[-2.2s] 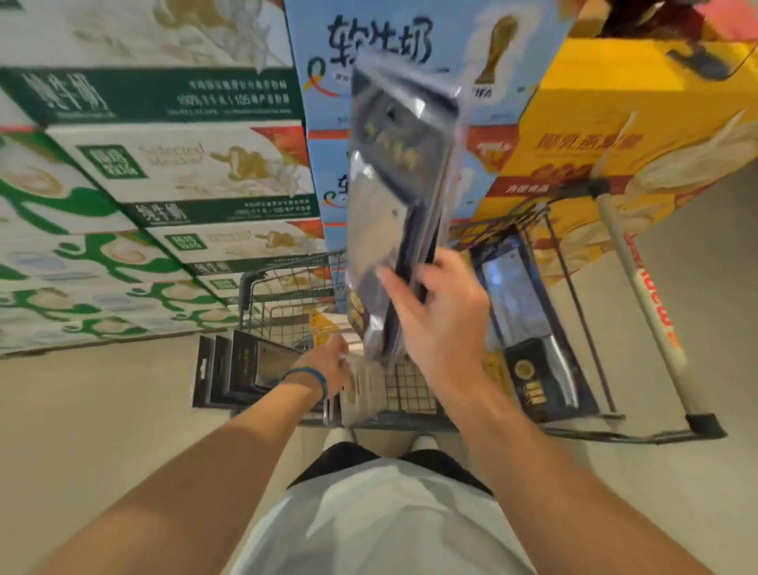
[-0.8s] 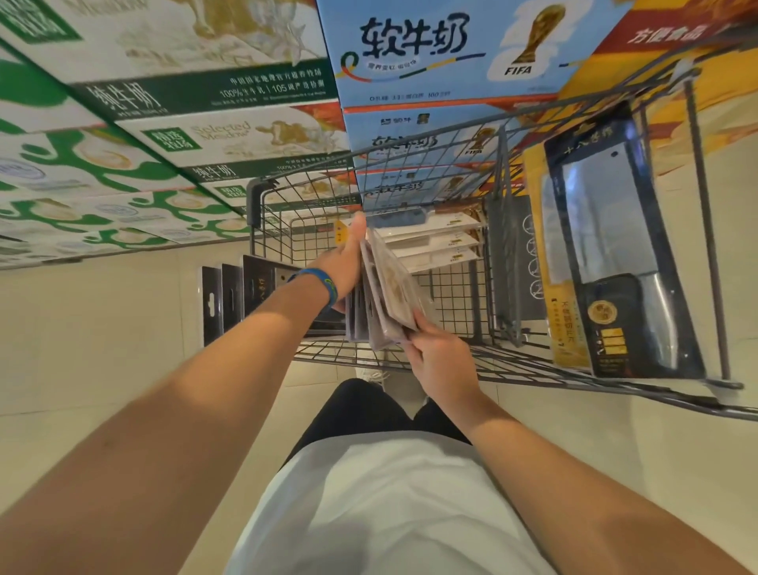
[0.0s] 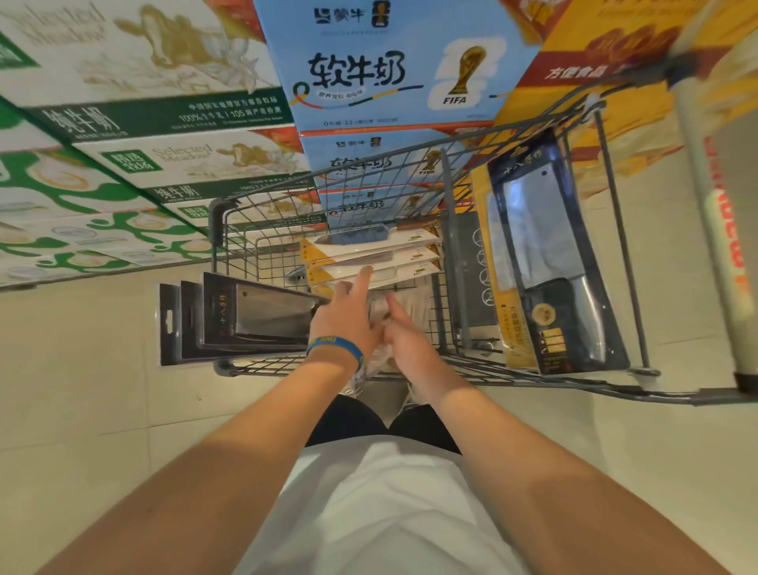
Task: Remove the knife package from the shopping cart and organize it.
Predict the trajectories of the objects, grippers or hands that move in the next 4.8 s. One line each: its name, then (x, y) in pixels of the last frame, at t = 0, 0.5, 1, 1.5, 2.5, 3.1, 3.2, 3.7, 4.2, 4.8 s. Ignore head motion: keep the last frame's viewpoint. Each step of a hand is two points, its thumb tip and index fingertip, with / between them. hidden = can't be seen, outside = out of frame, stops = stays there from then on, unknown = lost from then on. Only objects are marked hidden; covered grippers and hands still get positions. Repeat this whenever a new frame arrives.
bunch of black cleaver packages: (400, 318) (402, 330) (409, 330) (410, 330) (412, 331) (388, 342) (372, 348) hidden hidden hidden
stack of black cleaver packages: (377, 330) (380, 336) (388, 337) (389, 338) (394, 338) (368, 346) (357, 354) (334, 339) (334, 340) (385, 335)
bunch of black and yellow cleaver packages: (547, 255) (529, 249) (512, 256) (504, 258) (593, 173) (442, 63) (367, 183) (318, 273) (357, 300) (402, 328)
left hand: (377, 318)/(368, 268) (378, 321)/(374, 294) (386, 322)/(377, 297) (389, 321)/(377, 297) (385, 317)/(382, 294) (361, 322)/(357, 295) (358, 324)/(354, 297) (328, 299)/(320, 302) (324, 296)/(322, 284) (390, 323)/(361, 295)
right hand: (382, 333)/(385, 297) (544, 245)/(567, 225) (517, 262)/(534, 260) (504, 268)/(527, 254) (575, 203)/(588, 222) (394, 230)/(413, 228) (368, 286)/(382, 270) (350, 334)/(360, 305) (369, 352)/(374, 286) (395, 331)/(387, 336)

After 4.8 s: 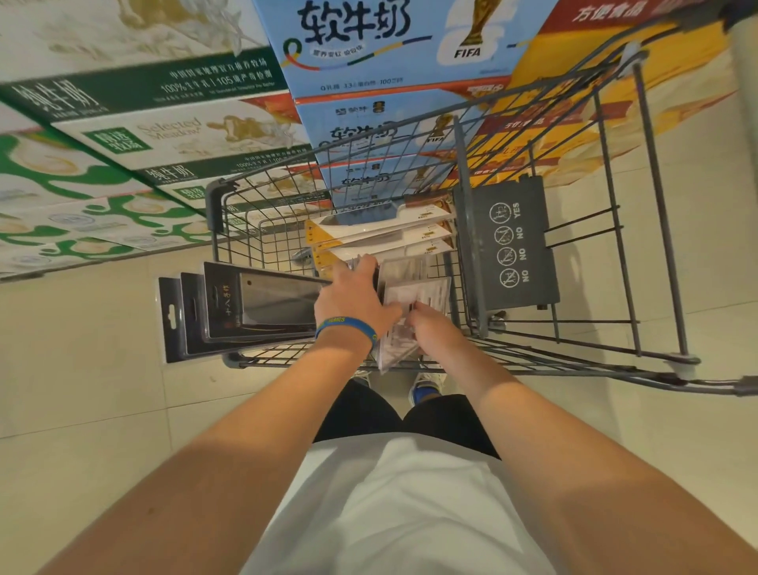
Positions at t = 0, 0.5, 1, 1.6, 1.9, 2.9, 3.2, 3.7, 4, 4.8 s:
stack of black cleaver packages: (397, 318) (418, 315) (422, 314) (474, 306) (489, 305) (486, 314) (478, 313) (465, 316) (479, 320) (496, 344)
bunch of black and yellow cleaver packages: (415, 308) (434, 312) (438, 311) (526, 306) (563, 302) (567, 317) (560, 308) (541, 315) (555, 317) (571, 339)
folding cart child seat: (512, 243) (510, 245) (527, 245) (527, 229) stops
left hand: (402, 306)/(370, 276) (395, 300)/(374, 273) (401, 300)/(376, 274) (504, 312)/(479, 256) (514, 339)/(472, 294) (506, 340)/(479, 326) (464, 301)/(445, 312) (441, 273)/(397, 306) (461, 275)/(406, 304) (481, 298)/(424, 320)
right hand: (408, 313)/(399, 318) (562, 263)/(554, 259) (490, 290)/(503, 282) (512, 276)/(500, 290) (552, 280)/(573, 261) (570, 286)/(571, 292) (559, 273)/(566, 278) (463, 265)/(477, 266) (467, 272)/(468, 267) (470, 297)/(471, 295)

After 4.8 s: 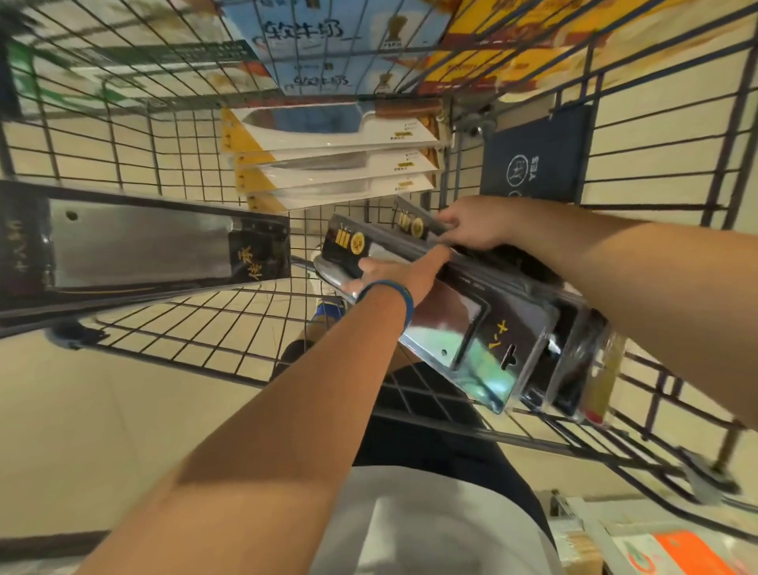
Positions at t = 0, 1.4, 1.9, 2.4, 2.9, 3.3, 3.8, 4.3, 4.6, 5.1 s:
stack of black cleaver packages: (456, 314) (433, 302) (439, 265) (418, 225) (411, 259) (403, 256) (374, 248) stops
yellow-white pointed knife package: (335, 164) (335, 164) (335, 164) (335, 164) (335, 164) (335, 164) (335, 164) (330, 130) (332, 124) (297, 125)
yellow-white broad knife package: (332, 123) (332, 123) (332, 123) (332, 123) (332, 123) (332, 123) (332, 123) (320, 88) (330, 88) (281, 77)
left hand: (446, 251)/(367, 266) (419, 281)/(387, 280) (466, 312)/(436, 331) (450, 312)/(430, 320) (452, 307)/(429, 314) (457, 302)/(435, 309) (293, 186)/(304, 191) (301, 102)/(319, 123) (312, 82)/(326, 104) (286, 96)/(289, 105)
right hand: (434, 242)/(438, 238) (653, 220)/(670, 145) (676, 97)/(680, 34) (457, 161)/(467, 134) (449, 230)/(476, 211) (409, 183)/(456, 180) (350, 162)/(364, 150) (362, 120)/(345, 75) (361, 106)/(340, 67) (315, 123)/(315, 71)

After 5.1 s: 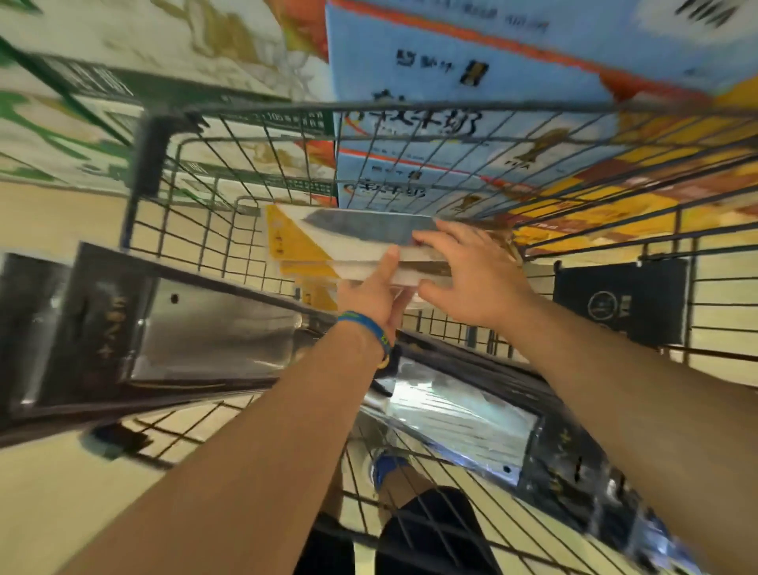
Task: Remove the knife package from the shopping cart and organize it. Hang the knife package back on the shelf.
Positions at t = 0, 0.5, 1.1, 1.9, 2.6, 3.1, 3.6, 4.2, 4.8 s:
yellow-white pointed knife package: (385, 270) (230, 205) hidden hidden hidden hidden hidden hidden hidden

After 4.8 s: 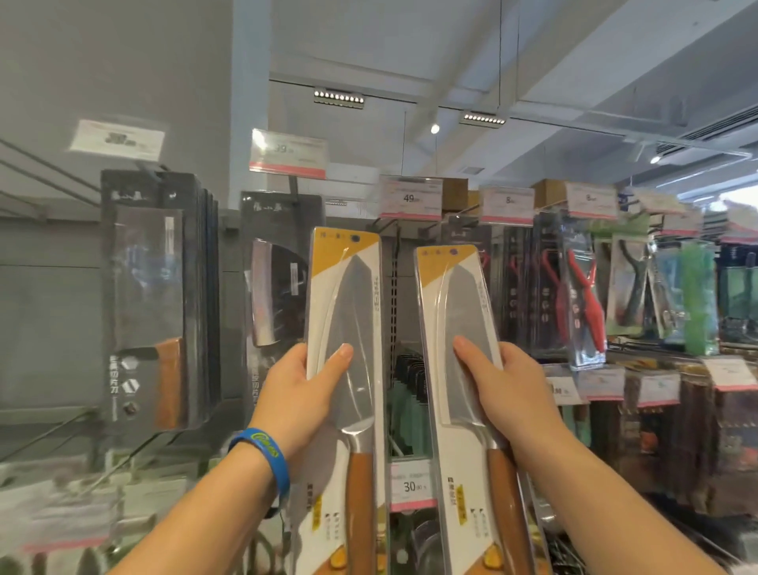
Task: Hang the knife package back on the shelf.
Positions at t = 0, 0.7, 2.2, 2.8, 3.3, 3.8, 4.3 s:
yellow-white pointed knife package: (341, 409) (347, 401) (422, 308) (423, 289) (413, 299) (407, 294) (404, 297)
yellow-white broad knife package: (474, 413) (450, 401) (496, 313) (517, 291) (503, 296) (499, 308) (487, 309)
hinged price tag: (411, 198) (411, 198) (407, 169) (404, 158) (409, 157) stops
left hand: (344, 345)/(341, 357) (330, 342)/(328, 364) (367, 271)/(342, 319) (399, 246)/(362, 278) (387, 260)/(358, 297) (389, 244)/(360, 280) (393, 244)/(371, 279)
right hand: (461, 335)/(465, 354) (444, 341)/(455, 336) (465, 213)/(480, 220) (482, 190)/(502, 192) (469, 198)/(488, 201) (473, 210)/(490, 216) (467, 211)/(483, 216)

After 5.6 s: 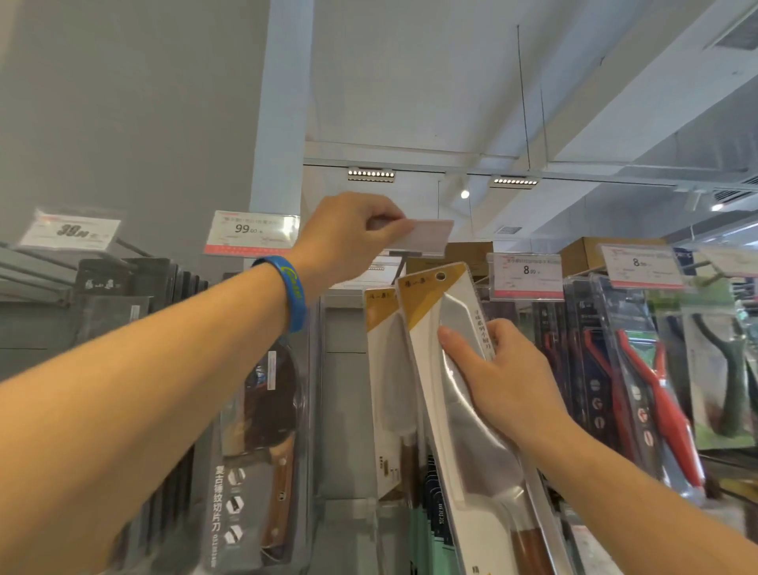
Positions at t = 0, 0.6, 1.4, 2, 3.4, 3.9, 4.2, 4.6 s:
yellow-white broad knife package: (474, 433) (429, 432) (427, 439) (417, 438) (412, 443) (404, 440) (426, 438) (412, 442)
hinged price tag: (417, 236) (410, 245) (411, 248) (415, 246) (411, 249) (410, 251) (415, 244) (414, 244)
left hand: (409, 223)/(405, 225) (398, 242)/(392, 251) (399, 244)/(393, 252) (402, 242)/(394, 255) (401, 246)/(394, 251) (398, 245)/(393, 251) (401, 240)/(394, 251) (404, 242)/(396, 254)
right hand: (444, 329)/(464, 335) (404, 324)/(424, 331) (402, 326)/(418, 344) (399, 321)/(412, 344) (404, 320)/(408, 346) (408, 324)/(411, 348) (417, 317)/(419, 343) (397, 324)/(407, 348)

